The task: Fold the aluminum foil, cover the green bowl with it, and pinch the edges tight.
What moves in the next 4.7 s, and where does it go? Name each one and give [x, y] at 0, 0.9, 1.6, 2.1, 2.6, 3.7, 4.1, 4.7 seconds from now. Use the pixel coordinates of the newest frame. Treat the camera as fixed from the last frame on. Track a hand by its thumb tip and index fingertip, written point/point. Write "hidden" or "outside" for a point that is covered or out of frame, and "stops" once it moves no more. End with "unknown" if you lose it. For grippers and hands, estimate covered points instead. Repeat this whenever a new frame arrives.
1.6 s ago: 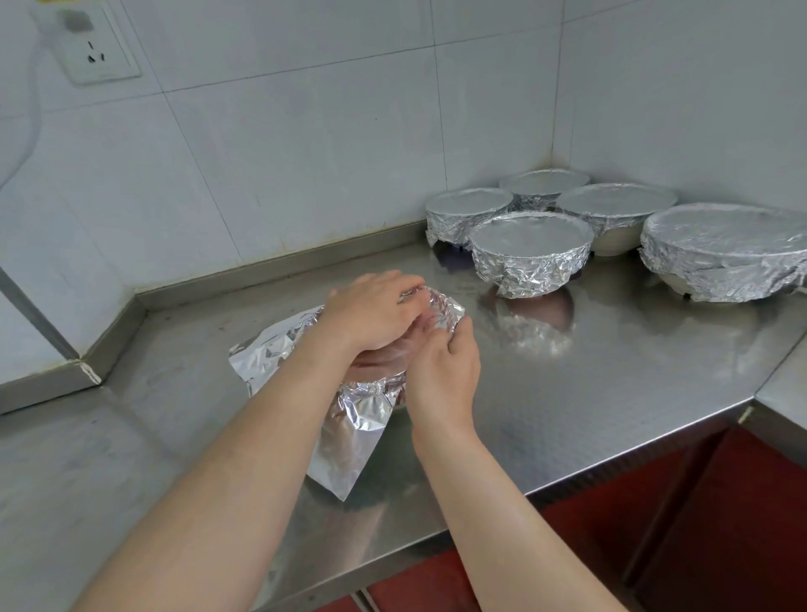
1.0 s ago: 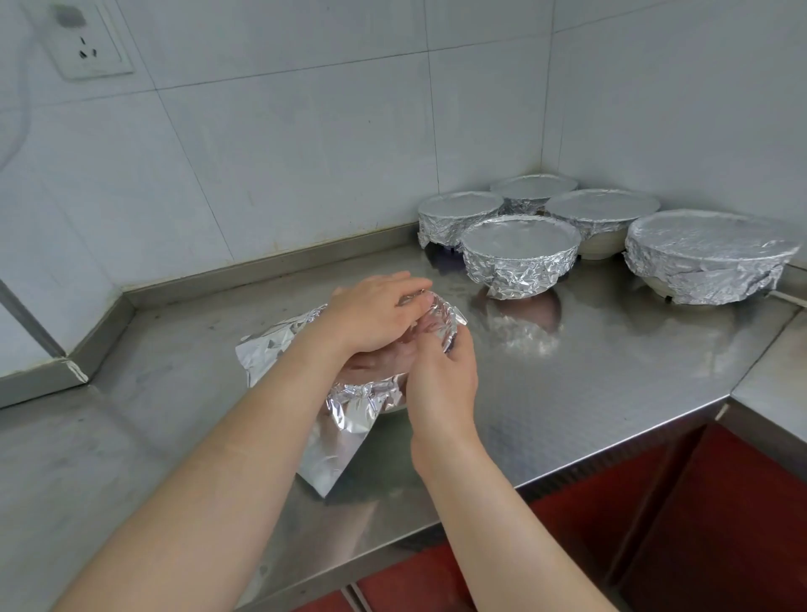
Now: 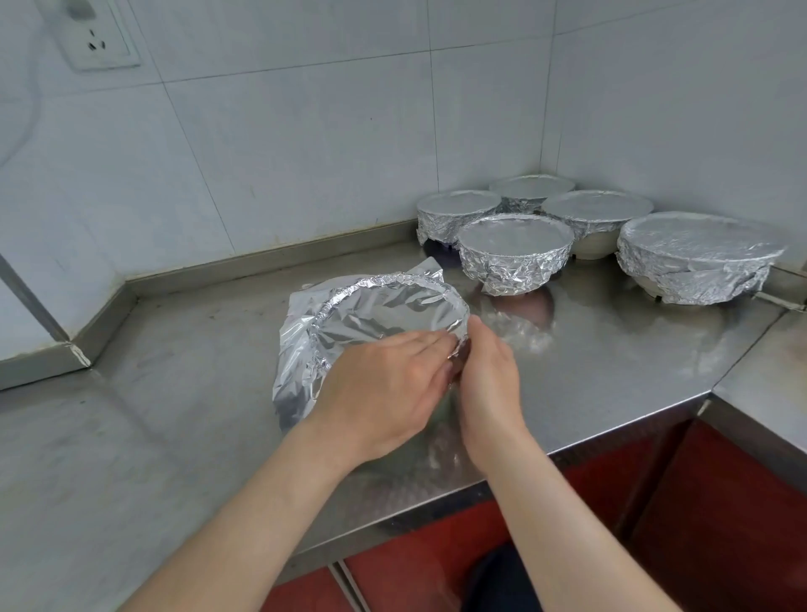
green bowl covered with aluminum foil: [385, 338] [382, 337] [378, 341] [378, 339] [381, 339] [409, 354] [403, 358] [384, 364]
left hand: [448, 362]/[450, 344] [410, 386]/[423, 345] [465, 337]/[447, 330] [446, 341]/[428, 359] [346, 294]/[344, 275] [420, 401]/[408, 377] [364, 397]/[365, 375] [452, 394]/[438, 368]
right hand: [464, 326]/[439, 326] [462, 319]/[465, 338] [483, 341]/[454, 303] [463, 350]/[431, 338] [461, 309]/[468, 296] [449, 380]/[437, 357] [403, 396]/[407, 390] [461, 384]/[459, 345]

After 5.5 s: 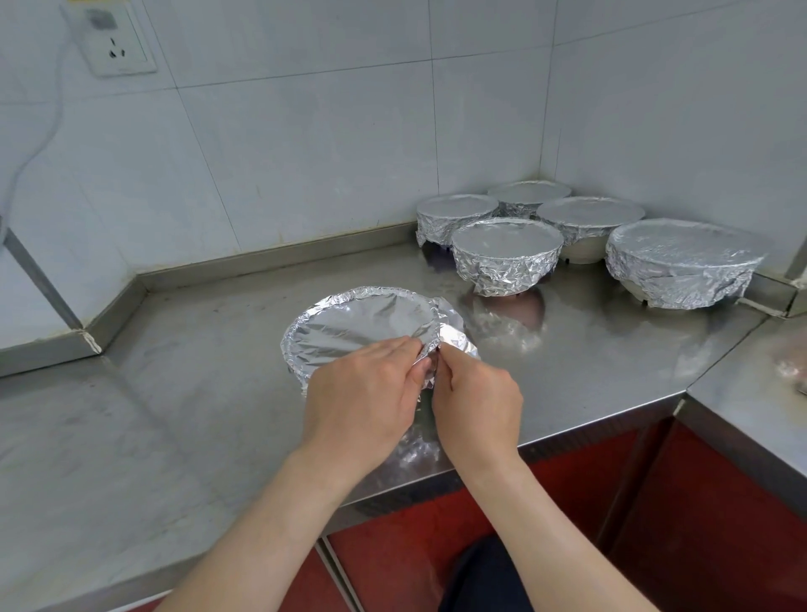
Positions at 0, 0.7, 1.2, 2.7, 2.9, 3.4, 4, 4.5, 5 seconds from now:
green bowl covered with aluminum foil: [363, 351] [358, 353] [357, 353] [412, 360] [412, 354] [398, 344] [395, 343] stops
left hand: [421, 355]/[412, 365] [369, 318]/[375, 310] [297, 320]/[306, 302] [366, 316]/[376, 297] [385, 315]/[380, 299] [412, 366]/[410, 359] [438, 351]/[441, 351] [457, 341]/[449, 350] [414, 304]/[415, 305]
right hand: [447, 366]/[441, 383] [446, 336]/[453, 301] [417, 322]/[436, 298] [483, 327]/[488, 315] [467, 310]/[481, 302] [476, 372]/[482, 324] [476, 367]/[458, 362] [470, 340]/[445, 337] [460, 290]/[463, 301]

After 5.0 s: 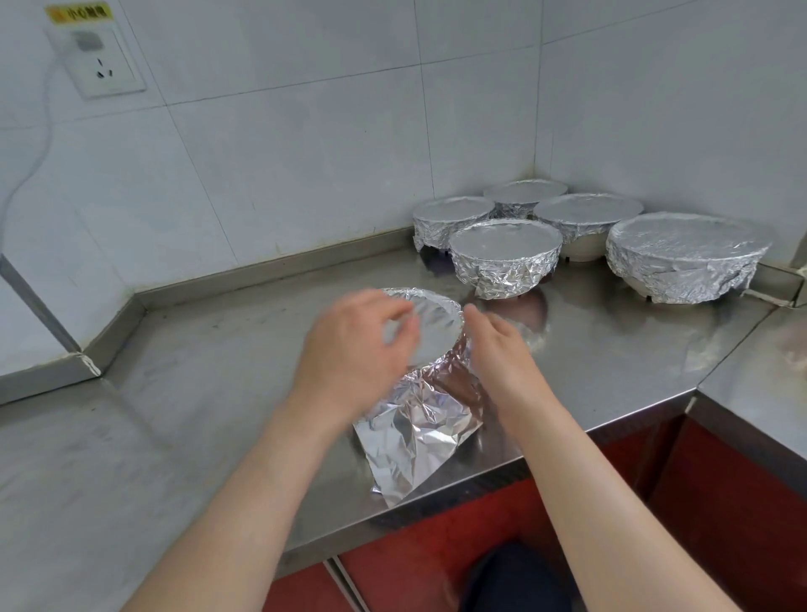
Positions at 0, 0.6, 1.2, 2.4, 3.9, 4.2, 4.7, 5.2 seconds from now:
green bowl covered with aluminum foil: [392, 350] [394, 350] [381, 352] [375, 352] [406, 345] [405, 347] [411, 349] [413, 351]
left hand: [414, 314]/[416, 314] [350, 306]/[364, 315] [396, 346]/[395, 330] [404, 330]/[408, 332] [369, 328]/[371, 341] [362, 332]/[368, 335] [349, 328]/[335, 311] [354, 307]/[361, 305]
right hand: [461, 297]/[464, 306] [450, 307]/[452, 317] [446, 384]/[451, 324] [452, 346]/[463, 319] [468, 314]/[449, 321] [458, 309]/[461, 310] [465, 305]/[456, 294] [460, 296]/[449, 284]

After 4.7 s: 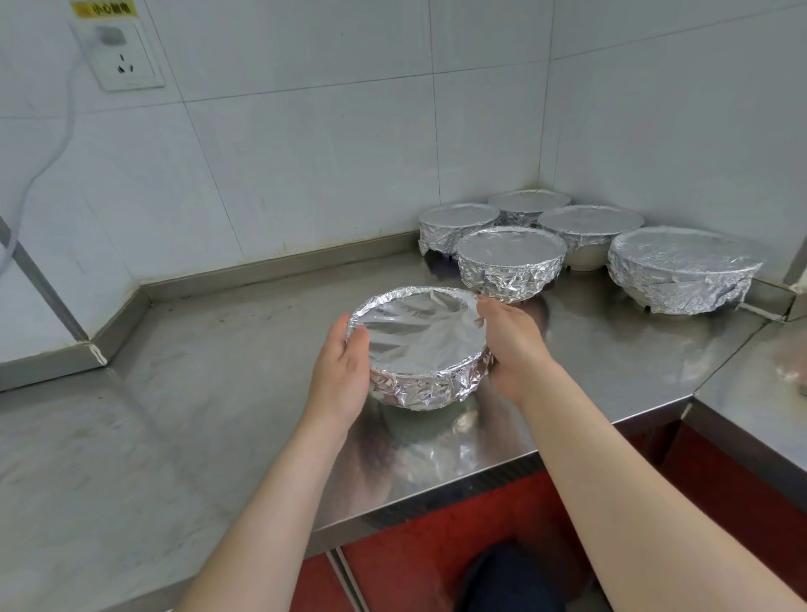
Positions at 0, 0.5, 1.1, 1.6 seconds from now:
green bowl covered with aluminum foil: [419, 348] [421, 351] [425, 352] [574, 342]
left hand: [361, 326]/[346, 309] [365, 306]/[371, 304] [364, 323]/[368, 306] [588, 374]/[514, 295]
right hand: [473, 308]/[464, 297] [468, 298]/[457, 287] [475, 294]/[464, 296] [681, 272]/[651, 283]

